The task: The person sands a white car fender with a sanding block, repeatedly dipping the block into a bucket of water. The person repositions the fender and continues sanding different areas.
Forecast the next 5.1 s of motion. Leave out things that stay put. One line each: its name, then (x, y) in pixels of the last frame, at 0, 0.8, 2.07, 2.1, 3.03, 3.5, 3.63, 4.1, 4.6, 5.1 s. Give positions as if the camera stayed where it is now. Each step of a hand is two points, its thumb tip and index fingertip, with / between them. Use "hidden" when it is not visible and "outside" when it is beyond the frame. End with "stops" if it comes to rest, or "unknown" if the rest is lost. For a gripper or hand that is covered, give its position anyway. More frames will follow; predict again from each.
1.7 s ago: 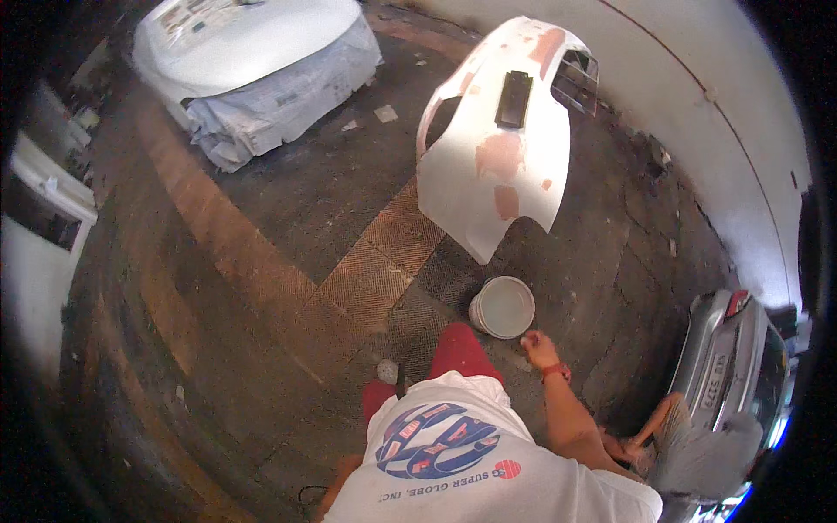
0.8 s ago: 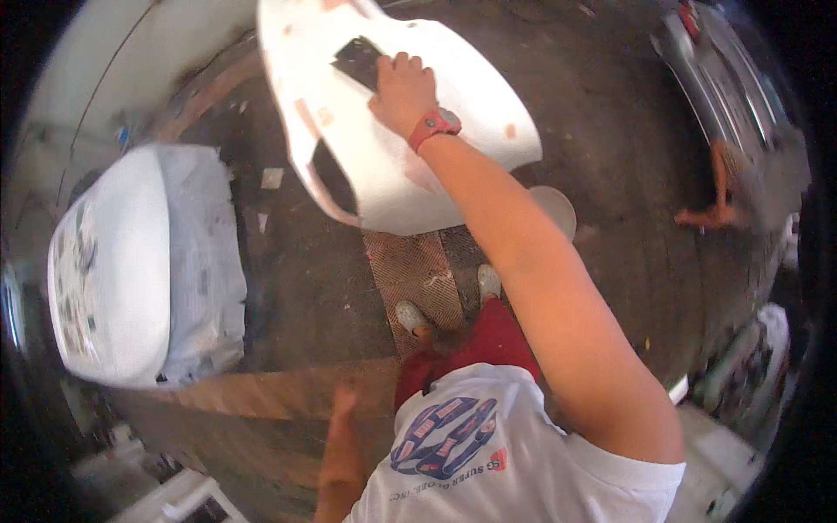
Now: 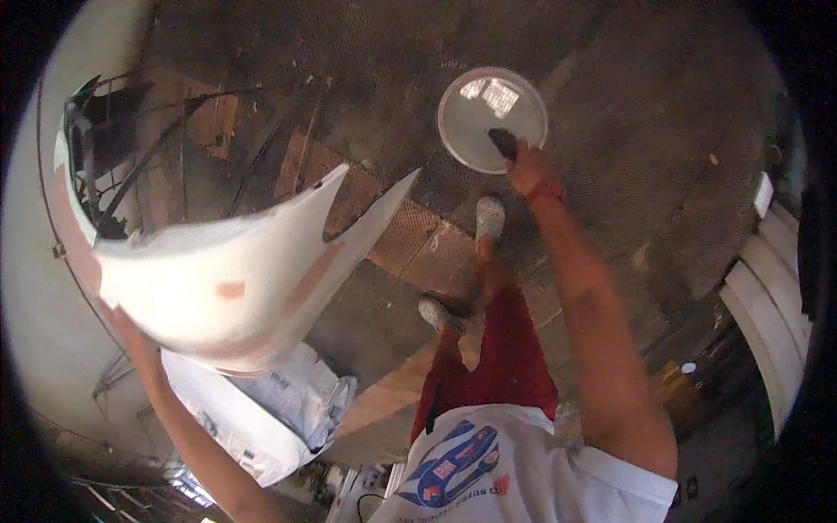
black sanding block: (506, 145) (494, 136) (235, 444) (283, 442) (233, 365) (221, 355) (217, 350) (210, 351) (222, 365) (215, 352)
left hand: (112, 301)/(102, 291) (112, 344)/(98, 332) (205, 309)/(175, 277) (199, 312)/(168, 282) (126, 293)/(102, 249) (130, 301)/(104, 261) stops
right hand: (507, 157)/(521, 143) (487, 138)/(476, 117) (281, 448)/(252, 457) (317, 438)/(305, 447) (236, 359)/(230, 364) (232, 353)/(216, 352) (223, 342)/(210, 345) (216, 346)/(205, 348) (221, 356)/(212, 359) (212, 344)/(205, 346)

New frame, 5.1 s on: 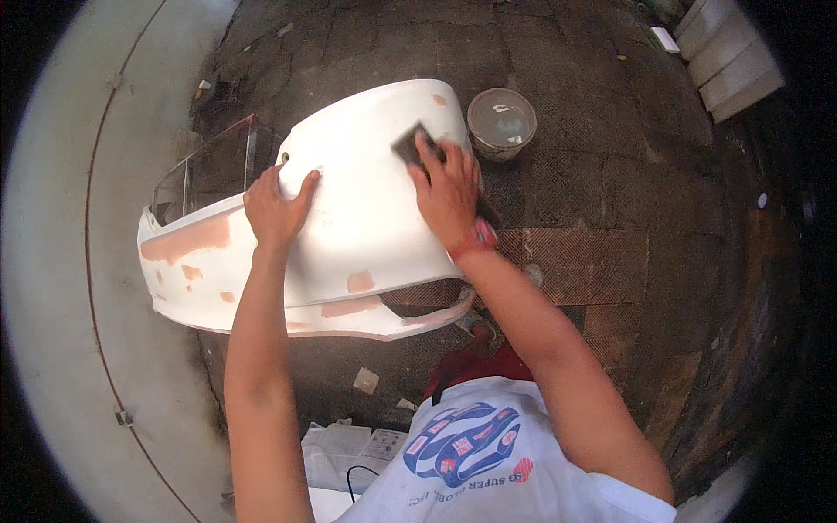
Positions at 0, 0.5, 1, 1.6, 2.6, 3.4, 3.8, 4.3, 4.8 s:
black sanding block: (422, 152) (423, 136) (425, 205) (451, 161) (442, 223) (426, 216) (408, 204) (394, 162) (426, 134)
right hand: (412, 172)/(417, 136) (413, 168)/(422, 132) (418, 234)/(421, 196) (447, 179)/(455, 145) (439, 246)/(442, 212) (423, 233)/(426, 200) (403, 220)/(406, 182) (389, 188)/(393, 152) (413, 161)/(425, 125)

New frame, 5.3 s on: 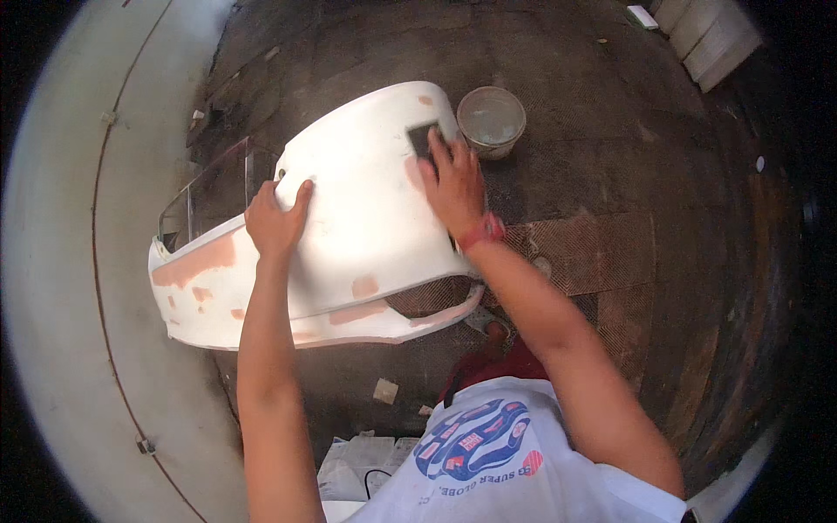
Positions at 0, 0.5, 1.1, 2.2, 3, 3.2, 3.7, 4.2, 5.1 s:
black sanding block: (428, 144) (440, 191) (454, 186) (467, 217) (416, 209) (421, 123) (394, 148) (405, 206) (424, 170)
left hand: (310, 184)/(280, 188) (302, 192)/(276, 197) (290, 195)/(262, 196) (287, 195)/(263, 198) (295, 190)/(271, 195) (302, 184)/(278, 190) (308, 190)/(276, 196) stops
right hand: (423, 167)/(431, 131) (435, 216)/(442, 179) (453, 205)/(458, 173) (462, 225)/(468, 192) (407, 237)/(410, 201) (409, 142)/(421, 112) (388, 170)/(394, 133) (402, 225)/(395, 189) (422, 194)/(423, 155)

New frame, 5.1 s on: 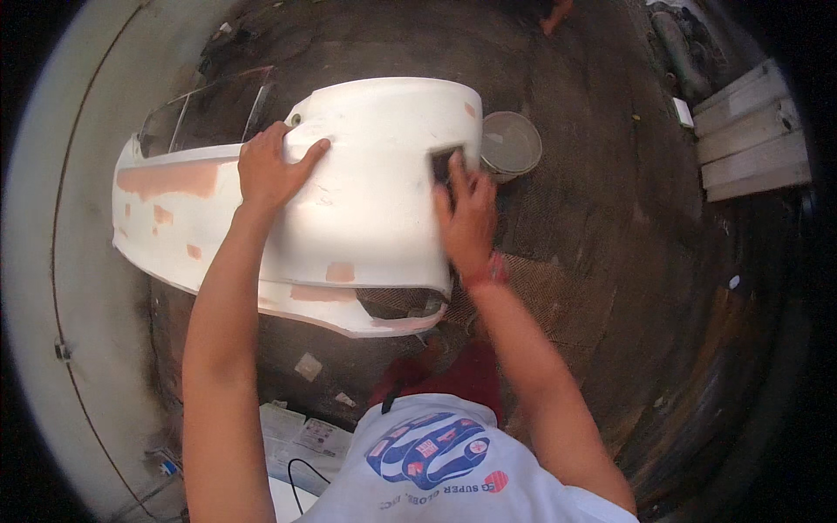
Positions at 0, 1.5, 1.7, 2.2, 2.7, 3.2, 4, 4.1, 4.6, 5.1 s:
black sanding block: (449, 171) (468, 221) (480, 192) (476, 144) (428, 164) (461, 166) (483, 145) (466, 165) (477, 146) (474, 165)
left hand: (324, 144)/(288, 134) (306, 138)/(277, 138) (311, 131)/(281, 129) (315, 131)/(283, 128) (313, 137)/(280, 135) (316, 143)/(282, 138) (319, 137)/(285, 131) (315, 143)/(282, 138) stops
right hand: (437, 194)/(454, 157) (459, 233)/(477, 208) (470, 205)/(491, 179) (458, 162)/(484, 130) (413, 191)/(431, 154) (455, 176)/(474, 147) (466, 162)/(489, 140) (452, 178)/(477, 150) (463, 158)/(486, 134) (460, 183)/(483, 152)

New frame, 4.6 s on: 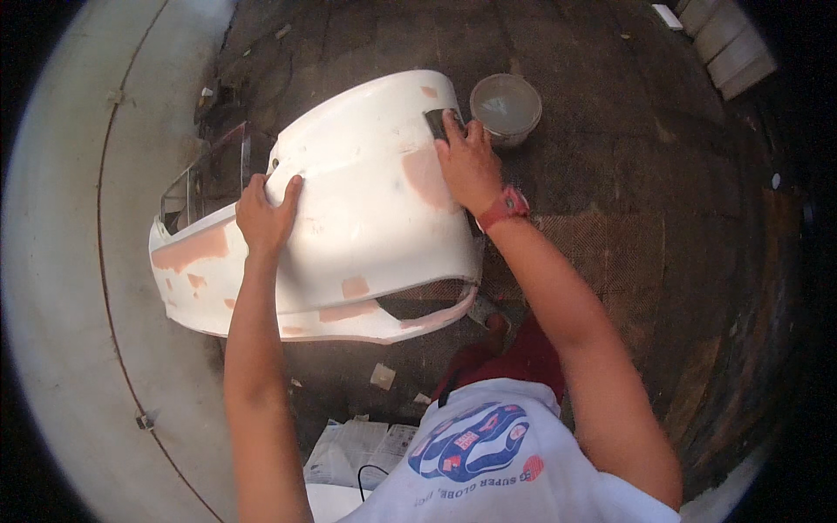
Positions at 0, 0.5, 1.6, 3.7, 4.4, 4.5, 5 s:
black sanding block: (445, 128) (447, 148) (448, 122) (422, 138) (441, 168) (449, 153) (472, 182)
right hand: (435, 146)/(449, 113) (441, 170)/(451, 132) (439, 139)/(450, 111) (415, 163)/(418, 127) (428, 208)/(436, 171) (438, 185)/(449, 150) (464, 174)/(480, 151)

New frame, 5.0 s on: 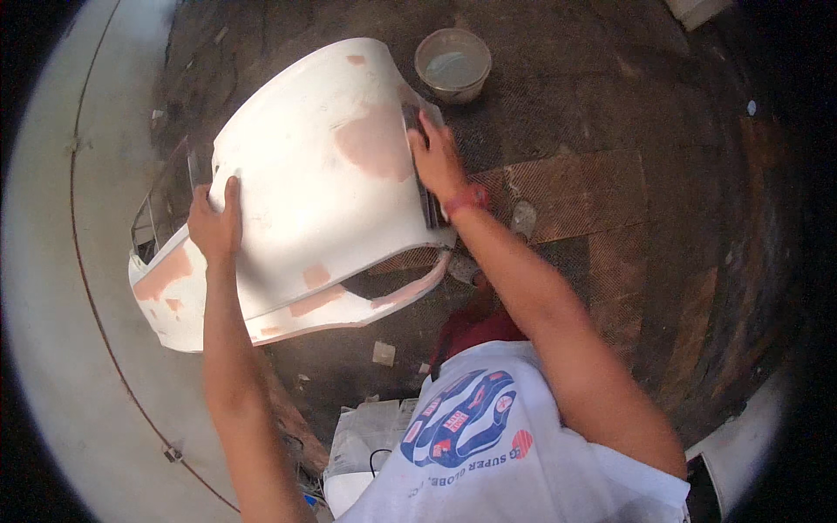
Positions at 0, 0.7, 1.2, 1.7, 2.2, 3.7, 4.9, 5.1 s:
black sanding block: (418, 144) (423, 140) (400, 121) (369, 119) (614, 225) (504, 20) (551, 229) (543, 214)
left hand: (233, 178)/(214, 190) (235, 168)/(217, 180) (231, 175)/(213, 187) (234, 178)/(216, 191) (225, 188)/(205, 175) (539, 11)/(487, 7) (554, 235)/(556, 241) (547, 224)/(547, 229)
right hand: (409, 138)/(421, 111) (413, 113)/(426, 92) (387, 113)/(401, 81) (378, 146)/(366, 110) (618, 236)/(612, 209) outside/(504, 3) (660, 174)/(649, 174) (668, 178)/(657, 176)

